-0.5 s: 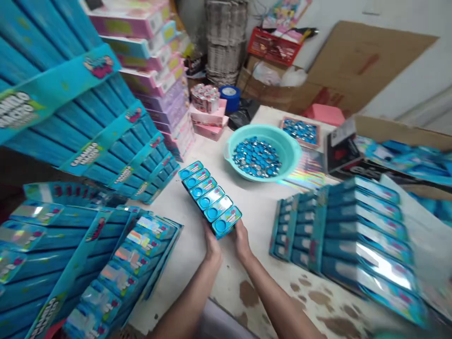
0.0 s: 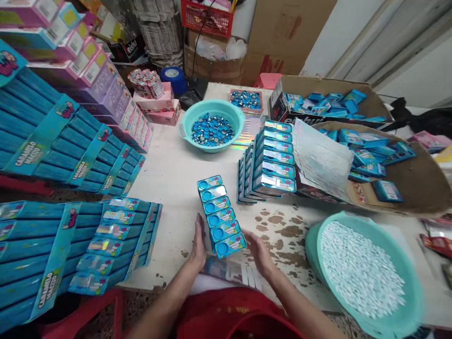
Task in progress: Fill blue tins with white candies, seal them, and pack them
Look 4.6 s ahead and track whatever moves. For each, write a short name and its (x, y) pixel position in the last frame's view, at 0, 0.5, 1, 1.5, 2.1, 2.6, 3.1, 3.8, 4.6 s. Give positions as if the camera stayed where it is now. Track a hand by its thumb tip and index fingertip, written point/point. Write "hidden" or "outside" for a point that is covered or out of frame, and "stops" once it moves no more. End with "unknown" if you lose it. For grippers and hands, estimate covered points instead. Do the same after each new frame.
holographic sticker sheet: (230, 271) (230, 271) (220, 286) (215, 288) (220, 294) (218, 322) (218, 322) (218, 322) (212, 292)
right hand: (251, 232)/(238, 229) (245, 246)/(242, 235) (239, 271)/(238, 274) (234, 279)/(228, 267) (246, 296)/(247, 297) (240, 279)/(241, 278) (238, 263)/(237, 262) (238, 251)/(247, 246) (225, 283)/(220, 270)

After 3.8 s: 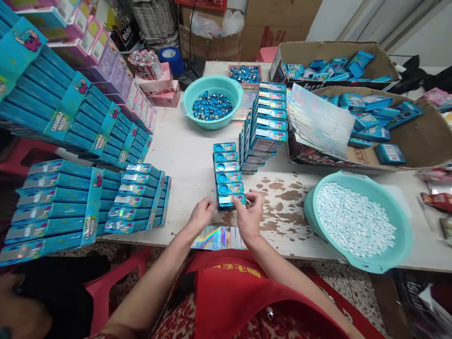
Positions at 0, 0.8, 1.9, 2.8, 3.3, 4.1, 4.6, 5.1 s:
holographic sticker sheet: (218, 237) (218, 241) (217, 242) (217, 242) (226, 242) (220, 236) stops
left hand: (216, 203)/(213, 210) (220, 227)/(221, 231) (220, 227)/(221, 230) (220, 227)/(221, 229) (225, 224)/(227, 224) (216, 192)/(210, 201) (214, 189)/(214, 185) (222, 205)/(217, 189)
right hand: (236, 198)/(244, 196) (229, 237)/(224, 228) (228, 237)/(222, 228) (229, 239)/(225, 233) (245, 232)/(249, 236) (229, 187)/(230, 190) (230, 185)/(232, 189) (236, 185)/(243, 179)

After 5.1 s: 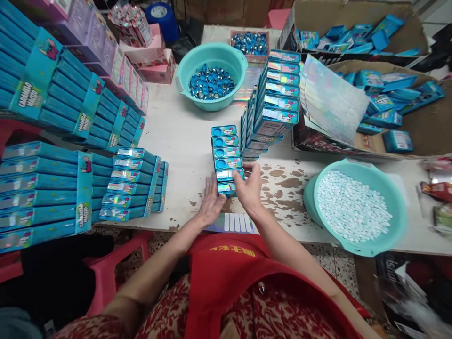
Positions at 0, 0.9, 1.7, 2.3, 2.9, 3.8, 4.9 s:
holographic sticker sheet: (230, 223) (213, 226) (223, 226) (223, 226) (214, 230) (217, 226) (217, 226)
left hand: (221, 193)/(215, 177) (213, 212)/(214, 217) (212, 175)/(215, 170) unknown
right hand: (236, 172)/(243, 166) (223, 219)/(223, 220) (228, 172)/(230, 175) (231, 159)/(241, 154) (217, 225)/(215, 224) (233, 177)/(239, 182) (233, 148)/(240, 143)

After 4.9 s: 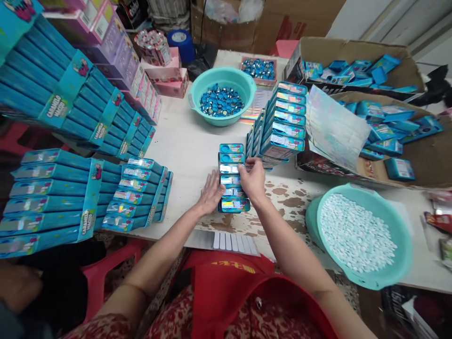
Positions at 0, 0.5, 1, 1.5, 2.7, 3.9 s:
holographic sticker sheet: (222, 242) (210, 246) (209, 245) (221, 250) hidden (212, 247)
left hand: (219, 184)/(216, 173) (206, 233)/(203, 238) (206, 231)/(205, 235) (220, 215)/(219, 222) unknown
right hand: (240, 166)/(247, 162) (215, 234)/(216, 231) (214, 239)/(214, 236) (229, 210)/(233, 214) (216, 225)/(207, 225) (211, 225)/(213, 228)

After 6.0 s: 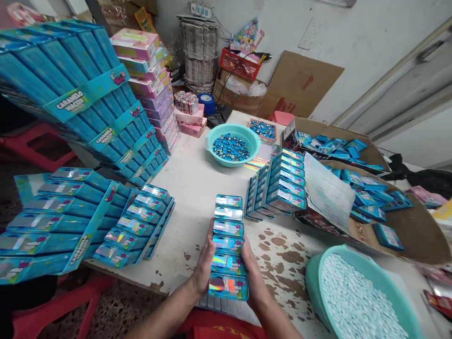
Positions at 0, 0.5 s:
tray of blue tins: (229, 248) (322, 170)
left hand: (210, 237)/(216, 218) (318, 150)/(299, 147)

